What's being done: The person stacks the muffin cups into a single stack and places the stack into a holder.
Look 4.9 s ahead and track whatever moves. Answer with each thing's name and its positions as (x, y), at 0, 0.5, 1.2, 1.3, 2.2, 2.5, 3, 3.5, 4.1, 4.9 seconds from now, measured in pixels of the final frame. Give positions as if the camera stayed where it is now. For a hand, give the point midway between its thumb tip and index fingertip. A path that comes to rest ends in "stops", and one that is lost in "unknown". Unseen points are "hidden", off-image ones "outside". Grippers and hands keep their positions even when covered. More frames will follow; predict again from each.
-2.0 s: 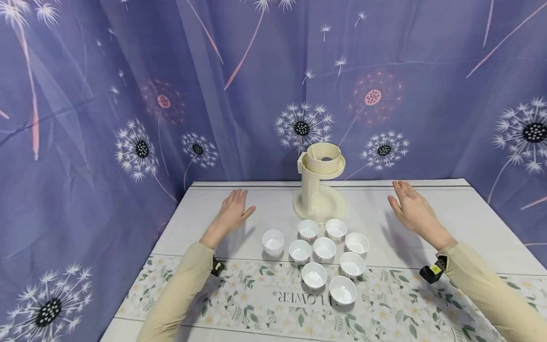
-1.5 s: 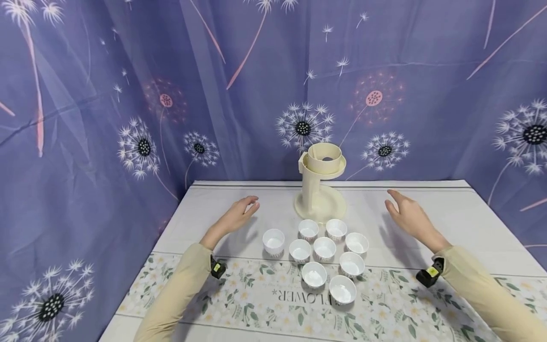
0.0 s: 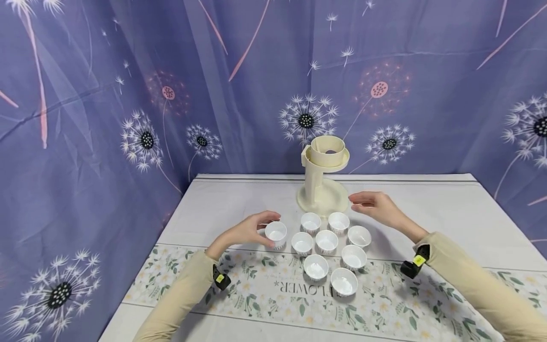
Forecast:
right hand: (354, 201) (343, 205) (330, 212) (329, 212) (315, 219) (312, 222) (310, 221) (308, 220) (309, 218) (309, 215)

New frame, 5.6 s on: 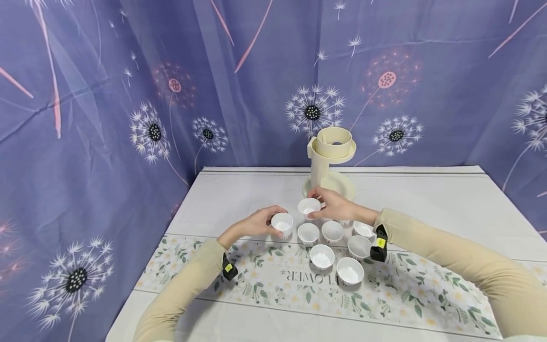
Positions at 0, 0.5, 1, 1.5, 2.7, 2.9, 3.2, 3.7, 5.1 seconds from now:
white fluted muffin cup: (309, 207) (302, 208) (298, 210) (292, 214) (282, 219) stops
right hand: (311, 207) (303, 209) (298, 211) (292, 214) (285, 218) (285, 218) (288, 218) (288, 218) (312, 225)

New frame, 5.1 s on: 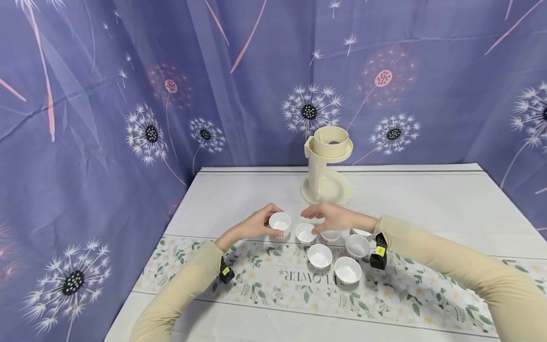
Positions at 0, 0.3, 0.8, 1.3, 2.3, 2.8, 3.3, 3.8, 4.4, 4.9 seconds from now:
white fluted muffin cup: (306, 234) (306, 234) (305, 233) (306, 233) (304, 228) (303, 223) (301, 219) (298, 215) (291, 213) (285, 214)
right hand: (310, 224) (310, 228) (308, 231) (308, 232) (305, 226) (305, 221) (303, 218) (300, 213) (294, 211) (289, 213)

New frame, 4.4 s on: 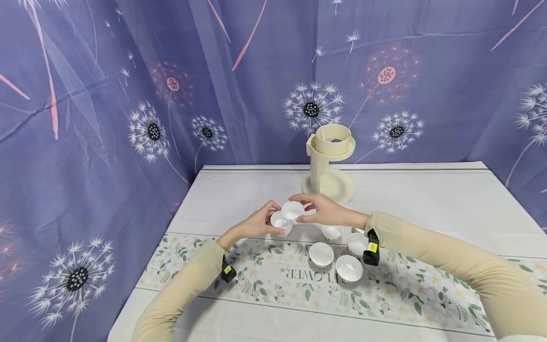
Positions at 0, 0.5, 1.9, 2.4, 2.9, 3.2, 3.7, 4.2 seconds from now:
white fluted muffin cup: (292, 211) (287, 213) (281, 219) stops
right hand: (296, 210) (291, 211) (286, 213) (287, 216) (290, 213) (294, 211) (301, 214) (305, 220)

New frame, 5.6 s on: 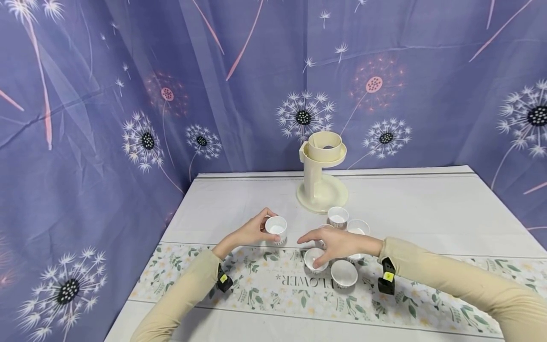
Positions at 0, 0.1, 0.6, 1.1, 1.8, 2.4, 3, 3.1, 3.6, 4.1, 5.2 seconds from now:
white fluted muffin cup: (316, 260) (316, 260) (316, 260) (316, 261) (314, 257) (309, 246) (307, 234) (306, 233) (302, 227) (298, 224) (285, 218)
right hand: (307, 255) (308, 256) (311, 259) (313, 265) (311, 261) (304, 246) (303, 233) (303, 232) (299, 228) (296, 223) (284, 217)

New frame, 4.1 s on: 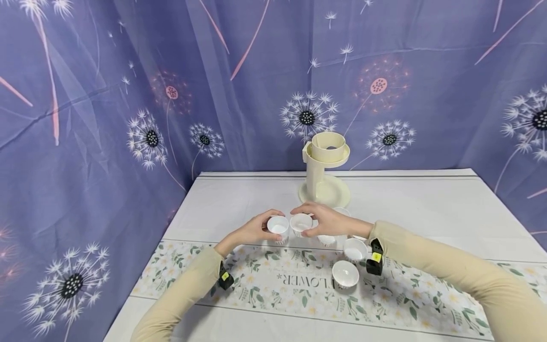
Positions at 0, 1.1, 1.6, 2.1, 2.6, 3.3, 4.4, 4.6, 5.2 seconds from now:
white fluted muffin cup: (301, 224) (288, 217) (282, 220) (278, 220) (278, 223) stops
right hand: (298, 223) (287, 217) (281, 220) (279, 221) (278, 222) (286, 222) (304, 224) (307, 226) (314, 234)

